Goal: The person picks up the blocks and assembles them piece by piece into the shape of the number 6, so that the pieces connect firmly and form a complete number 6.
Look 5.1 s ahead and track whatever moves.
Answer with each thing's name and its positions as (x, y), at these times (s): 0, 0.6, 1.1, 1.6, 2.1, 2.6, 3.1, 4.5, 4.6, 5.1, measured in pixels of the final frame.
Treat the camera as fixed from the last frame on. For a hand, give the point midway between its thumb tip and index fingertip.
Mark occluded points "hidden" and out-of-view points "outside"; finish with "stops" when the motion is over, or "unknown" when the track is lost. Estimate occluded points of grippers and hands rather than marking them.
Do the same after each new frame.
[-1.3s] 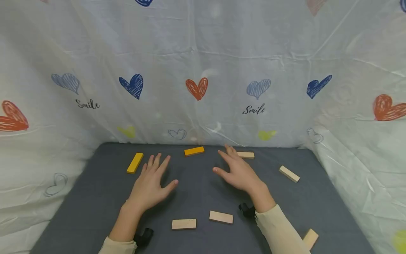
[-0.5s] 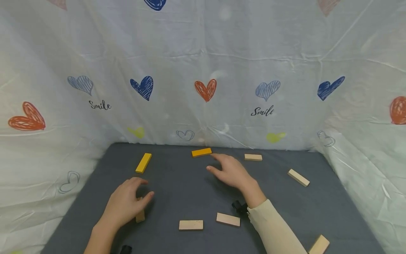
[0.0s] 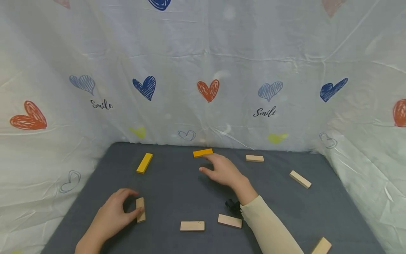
left hand: (141, 202) (143, 210) (142, 213) stops
right hand: (199, 163) (184, 167) (174, 169) (166, 171) (155, 171) (146, 172) (143, 169) (140, 166) (138, 166) (136, 169)

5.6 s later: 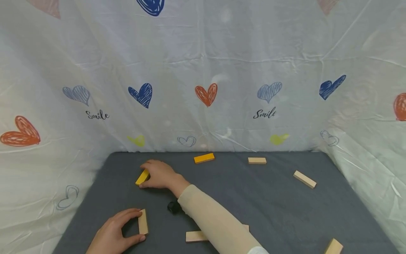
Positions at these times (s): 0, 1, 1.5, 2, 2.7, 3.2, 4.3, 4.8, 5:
plain wooden block: (143, 222) (156, 213) (167, 210) (176, 206) (181, 203) (182, 202) hidden (183, 201) (182, 202)
yellow block: (143, 176) (152, 177) (161, 176) (172, 176) (182, 175) (188, 176) (190, 180) stops
left hand: (145, 226) (157, 215) (168, 211) (177, 208) (181, 205) (182, 203) unknown
right hand: (138, 177) (148, 177) (157, 176) (168, 176) (178, 174) (184, 175) (186, 178) stops

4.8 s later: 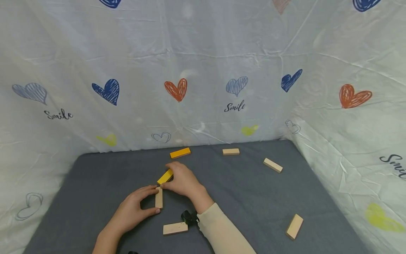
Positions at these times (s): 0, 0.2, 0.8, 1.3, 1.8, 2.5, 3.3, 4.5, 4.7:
right hand: (162, 176) (161, 176) (162, 175) (163, 172) (170, 162) (180, 150) (183, 151) stops

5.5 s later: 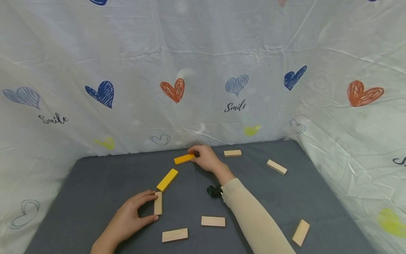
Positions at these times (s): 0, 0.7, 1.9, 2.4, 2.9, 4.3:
right hand: (188, 156) (190, 159) (189, 161) (189, 161) (191, 160) (215, 154)

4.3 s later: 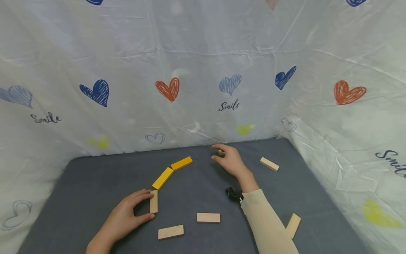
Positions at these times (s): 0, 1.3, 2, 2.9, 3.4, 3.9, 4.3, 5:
right hand: (210, 152) (225, 149) (227, 150) (227, 151) (227, 151) (227, 151) (227, 151) (224, 150)

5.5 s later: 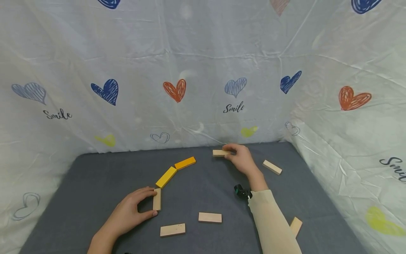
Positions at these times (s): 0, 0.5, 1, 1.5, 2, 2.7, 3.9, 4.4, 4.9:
plain wooden block: (221, 153) (216, 155) (211, 157) (204, 159) (195, 166) (183, 173) (171, 185) (170, 187) (171, 189)
right hand: (222, 152) (216, 154) (212, 156) (205, 159) (196, 164) (184, 171) (172, 182) (171, 185) (171, 187)

